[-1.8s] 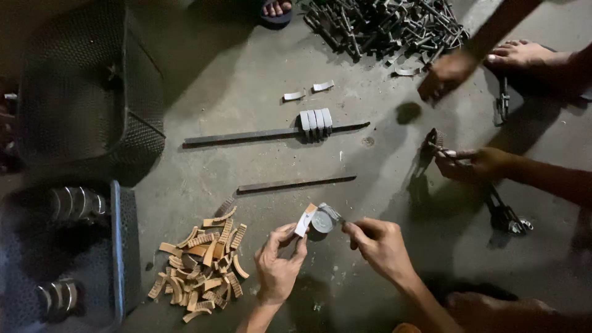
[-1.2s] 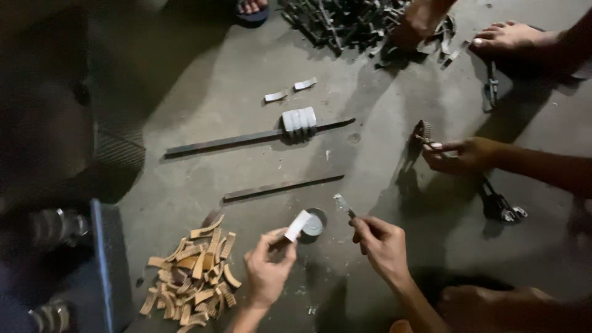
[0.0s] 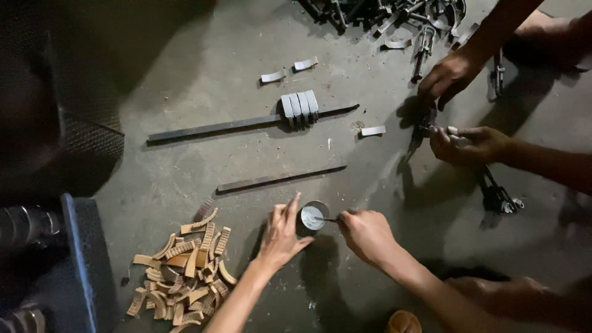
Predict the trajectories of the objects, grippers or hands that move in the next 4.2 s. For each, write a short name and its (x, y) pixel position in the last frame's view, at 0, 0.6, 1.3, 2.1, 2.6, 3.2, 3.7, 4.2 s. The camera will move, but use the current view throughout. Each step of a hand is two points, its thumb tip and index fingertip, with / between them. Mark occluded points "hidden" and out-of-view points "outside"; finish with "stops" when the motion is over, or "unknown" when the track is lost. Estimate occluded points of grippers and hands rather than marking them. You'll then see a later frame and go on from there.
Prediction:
metal spatula: (328, 219) (325, 236) (323, 227) (324, 225) (325, 222) (316, 229) (349, 201) (307, 202)
curved brake lining: hidden hidden hidden (186, 231) (278, 216) (300, 219) (302, 226) (304, 245)
left hand: (310, 236)/(297, 194) (312, 240)/(298, 203) (178, 232)/(183, 215) (185, 246)/(179, 231) (275, 233)/(261, 231) (298, 239)/(284, 241) (296, 242)/(287, 229) (300, 251)/(293, 214)
right hand: (341, 224)/(346, 224) (333, 236)/(332, 238) (337, 240)/(337, 227) (334, 239)/(336, 227) (336, 233)/(328, 238) (328, 245)/(325, 239) (358, 220)/(353, 219) (319, 229)/(314, 220)

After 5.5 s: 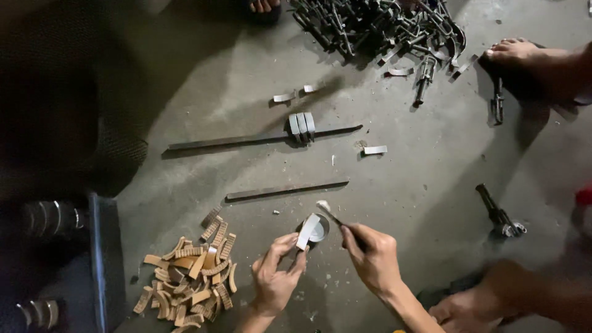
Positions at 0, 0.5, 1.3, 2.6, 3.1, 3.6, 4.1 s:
metal spatula: (332, 216) (342, 258) (325, 235) (307, 234) (313, 235) (332, 213) (295, 221)
curved brake lining: (308, 231) (268, 88) stops
curved brake lining: hidden hidden hidden (275, 226) (287, 227) (295, 234) (296, 259)
left hand: (303, 252)/(292, 248) (261, 100)/(256, 89) (185, 228)/(179, 232) (274, 248)/(265, 235) (289, 250)/(275, 239) (292, 254)/(282, 239) (292, 242)/(299, 220)
right hand: (344, 232)/(343, 232) (355, 272)/(349, 272) (333, 250)/(336, 246) (320, 246)/(312, 253) (323, 248)/(318, 241) (342, 231)/(338, 229) (308, 245)/(301, 231)

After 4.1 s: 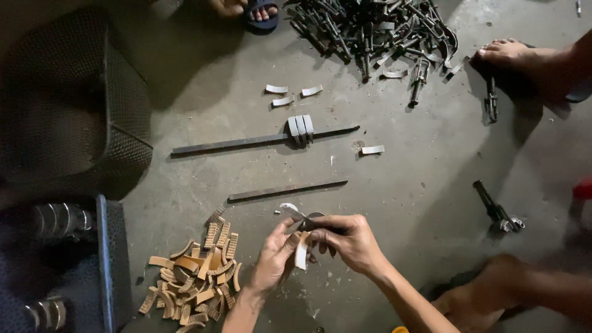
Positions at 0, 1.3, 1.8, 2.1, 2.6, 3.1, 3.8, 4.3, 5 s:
metal spatula: (300, 215) (314, 238) (366, 210) (331, 240) (345, 224) (319, 233) (323, 235) (306, 238) (306, 243)
curved brake lining: (302, 252) (302, 223) (313, 200) (378, 130) (375, 143) stops
curved brake lining: hidden hidden hidden hidden hidden hidden (178, 242) (269, 233) (292, 237)
left hand: (297, 236)/(303, 215) (299, 244)/(288, 241) (304, 221)/(300, 208) (366, 137)/(368, 128) (325, 155)/(328, 145) (169, 262)/(171, 245) (173, 256)/(168, 247) (271, 257)/(259, 253) (292, 259)/(279, 260)
right hand: (312, 238)/(306, 224) (326, 250)/(322, 246) (373, 227)/(367, 228) (341, 256)/(337, 251) (353, 239)/(349, 235) (327, 246)/(328, 241) (330, 246)/(331, 241) (320, 253)/(314, 255) (317, 256)/(313, 250)

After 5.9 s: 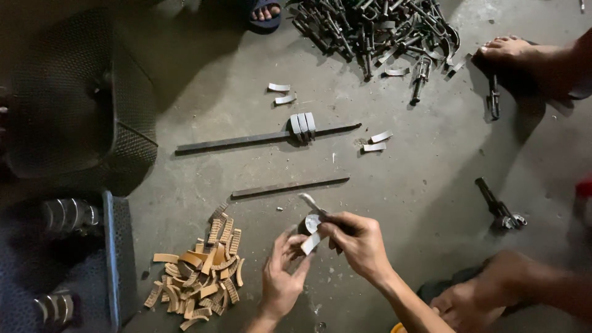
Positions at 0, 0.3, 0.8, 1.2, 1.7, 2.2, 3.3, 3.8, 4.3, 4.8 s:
metal spatula: (314, 206) (324, 202) (325, 222) (324, 217) (345, 235) (337, 225) (324, 224) (296, 239) (303, 239) (341, 203)
curved brake lining: (312, 242) (309, 230) (297, 224) (306, 226) (305, 89) (307, 98) stops
curved brake lining: hidden hidden hidden hidden hidden hidden (204, 260) (285, 227) (291, 228) (292, 240)
left hand: (313, 258)/(293, 228) (303, 253)/(297, 243) (297, 246)/(286, 242) (304, 246)/(291, 244) (293, 94)/(294, 86) (256, 124)/(248, 129) (213, 257)/(211, 247) (285, 249)/(273, 244) (288, 248)/(276, 247) (280, 244)/(283, 225)
right hand: (324, 230)/(319, 220) (332, 219)/(326, 217) (335, 232)/(334, 243) (334, 230)/(332, 227) (355, 249)/(351, 251) (348, 236)/(343, 237) (331, 235)/(333, 226) (309, 250)/(304, 258) (315, 251)/(311, 248) (345, 227)/(342, 217)

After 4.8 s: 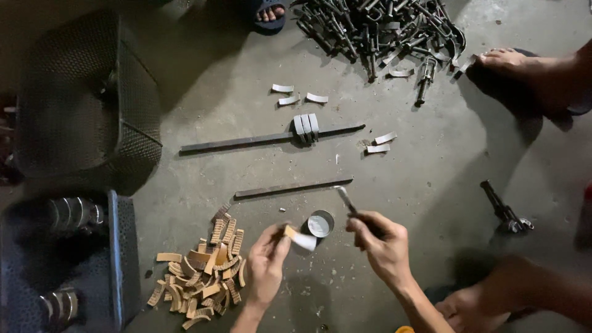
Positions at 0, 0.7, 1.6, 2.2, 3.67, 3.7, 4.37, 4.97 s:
metal spatula: (348, 202) (321, 200) (321, 224) (407, 215) (337, 231) (336, 230) (335, 238) (330, 245)
curved brake lining: (300, 238) (310, 228) (303, 229) (373, 164) (383, 165) stops
curved metal brake shoe: (55, 214) (55, 214) (55, 214) hidden (22, 239) (22, 235) (286, 230) (303, 237)
left hand: (288, 242)/(290, 223) (302, 249)/(297, 237) (301, 249)/(290, 247) (365, 172)/(368, 162) (34, 241)/(28, 250) (32, 240)/(26, 250) (294, 265)/(295, 251) (311, 272)/(312, 260)
right hand: (352, 225)/(348, 216) (329, 219)/(323, 214) (331, 235)/(329, 238) (411, 228)/(401, 230) (347, 240)/(348, 237) (347, 240)/(348, 237) (348, 250)/(346, 256) (345, 258)/(343, 258)

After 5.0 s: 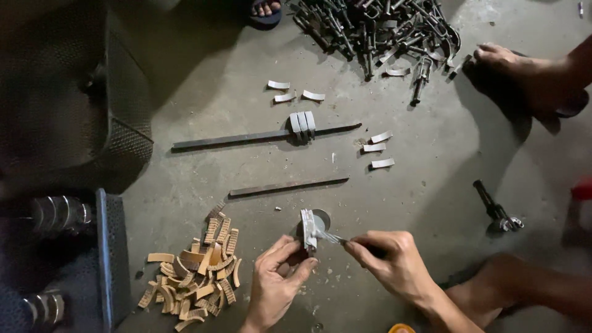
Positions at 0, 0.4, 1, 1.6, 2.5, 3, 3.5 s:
metal spatula: (333, 239) (332, 251) (339, 241) (338, 253) (355, 100) (360, 99) (340, 182)
curved metal brake shoe: (309, 230) (314, 232) (325, 248) (318, 234) (316, 110) (347, 106) (344, 110)
curved metal brake shoe: (295, 123) (295, 123) (295, 123) (295, 123) (292, 115) (324, 109) (320, 112)
curved metal brake shoe: (302, 122) (302, 122) (302, 122) (302, 122) (300, 113) (332, 107) (329, 111)
curved metal brake shoe: (310, 121) (310, 121) (310, 121) (310, 121) (308, 112) (340, 106) (337, 110)
left hand: (315, 265)/(315, 254) (317, 267)/(314, 253) (313, 278)/(319, 260) (321, 270)/(325, 259) (295, 135)/(290, 130) (326, 130)/(322, 124) (311, 237)/(297, 189)
right hand: (348, 251)/(346, 251) (348, 258)/(347, 258) (353, 250)/(351, 253) (360, 254)/(354, 243) (362, 113)/(360, 111) (363, 112)/(362, 112) (353, 197)/(348, 186)

